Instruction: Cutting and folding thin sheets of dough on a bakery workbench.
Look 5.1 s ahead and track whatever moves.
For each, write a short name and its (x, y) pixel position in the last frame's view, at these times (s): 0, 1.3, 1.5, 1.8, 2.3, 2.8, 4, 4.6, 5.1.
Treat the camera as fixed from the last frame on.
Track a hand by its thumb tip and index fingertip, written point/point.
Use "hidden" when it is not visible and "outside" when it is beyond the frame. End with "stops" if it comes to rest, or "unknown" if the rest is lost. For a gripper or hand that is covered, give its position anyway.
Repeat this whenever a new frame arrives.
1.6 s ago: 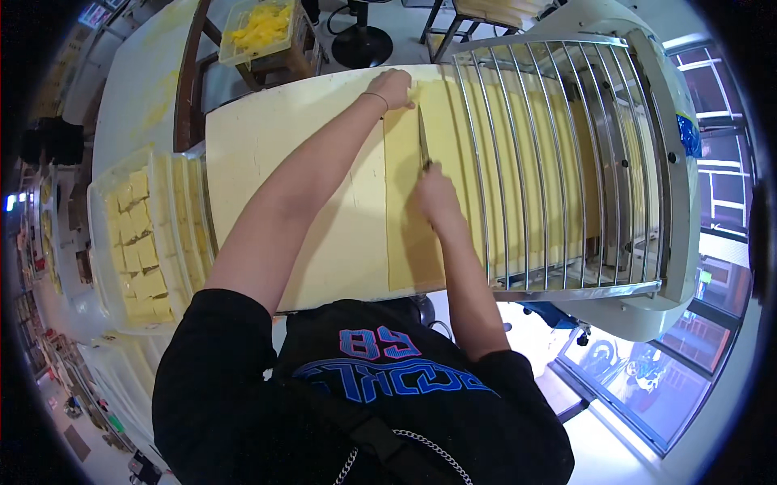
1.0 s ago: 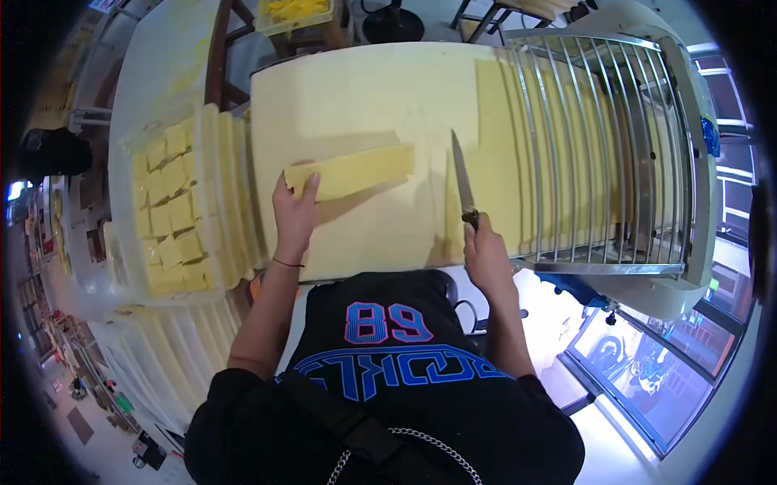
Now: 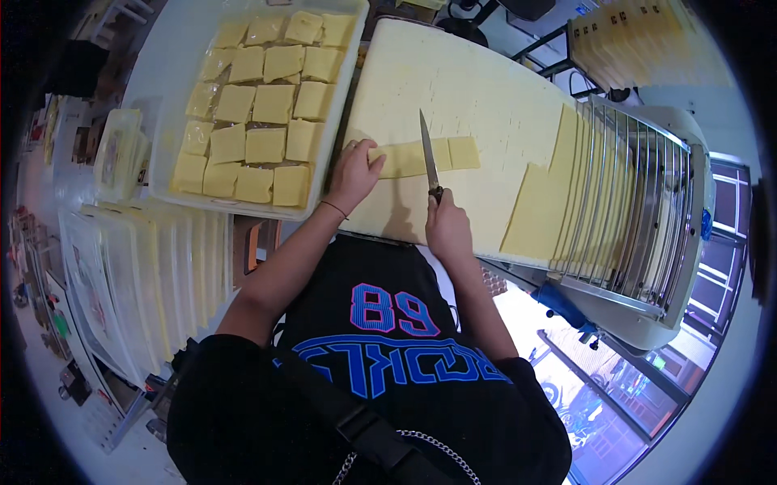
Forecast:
black-handled kitchen knife: (431, 164) (517, 156) (517, 156) (517, 156) (517, 156) (517, 156) (517, 149) (502, 157) (540, 191)
small dough square: hidden (404, 151) (278, 124) (197, 131) (183, 140) hidden hidden hidden hidden
small dough square: (438, 155) (438, 155) (438, 155) (440, 154) (312, 103) (216, 89) hidden hidden hidden
small dough square: (464, 153) (464, 153) (464, 152) (464, 151) (464, 149) (463, 147) (216, 43) (212, 57) hidden
left hand: (378, 161)/(373, 152) (331, 79)/(319, 49) (292, 137)/(279, 109) (204, 142)/(198, 120) (299, 126)/(303, 104) (208, 100)/(206, 97) (228, 57)/(224, 50) (216, 52)/(218, 36) (519, 170)/(530, 155)
right hand: (429, 208)/(438, 209) (404, 155)/(402, 134) (434, 128)/(437, 102) (446, 151)/(453, 138) (428, 123)/(426, 104) (467, 151)/(474, 138) (493, 171)/(514, 168) (496, 184)/(497, 189) (535, 220)/(534, 223)

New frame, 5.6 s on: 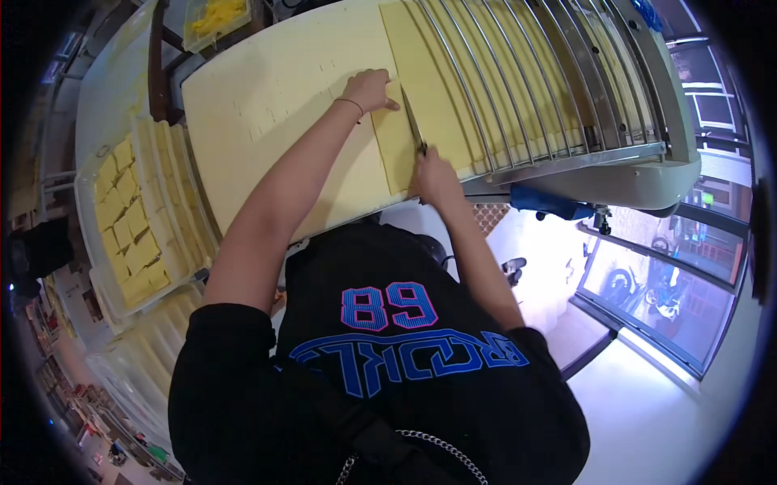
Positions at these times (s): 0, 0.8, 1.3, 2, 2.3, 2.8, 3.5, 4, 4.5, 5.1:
black-handled kitchen knife: (415, 127) (411, 99) (412, 104) (428, 175) (333, 139) (305, 169) (339, 128) (362, 94) stops
yellow dough strip: (393, 143) (393, 143) (393, 143) (324, 138) (291, 165) (298, 165) (299, 160) hidden hidden hidden
clear plastic film: hidden hidden hidden hidden hidden hidden hidden (81, 149) (86, 147) (99, 171)
left hand: (391, 103)/(386, 80) (393, 100)/(384, 86) (394, 103)/(385, 83) (291, 136)/(291, 116) (262, 195)/(260, 185) (258, 203)/(251, 197) (258, 210)/(254, 212) (99, 183)/(92, 175) (92, 165)/(78, 157) (92, 206)/(87, 189)
right hand: (420, 162)/(428, 164) (417, 123)/(428, 129) (416, 135)/(425, 140) (436, 216)/(438, 218) (350, 182)/(363, 185) (323, 201)/(339, 199) (330, 172)/(343, 154) (266, 199)/(269, 176) (200, 150)/(205, 132) (135, 140)/(132, 123)

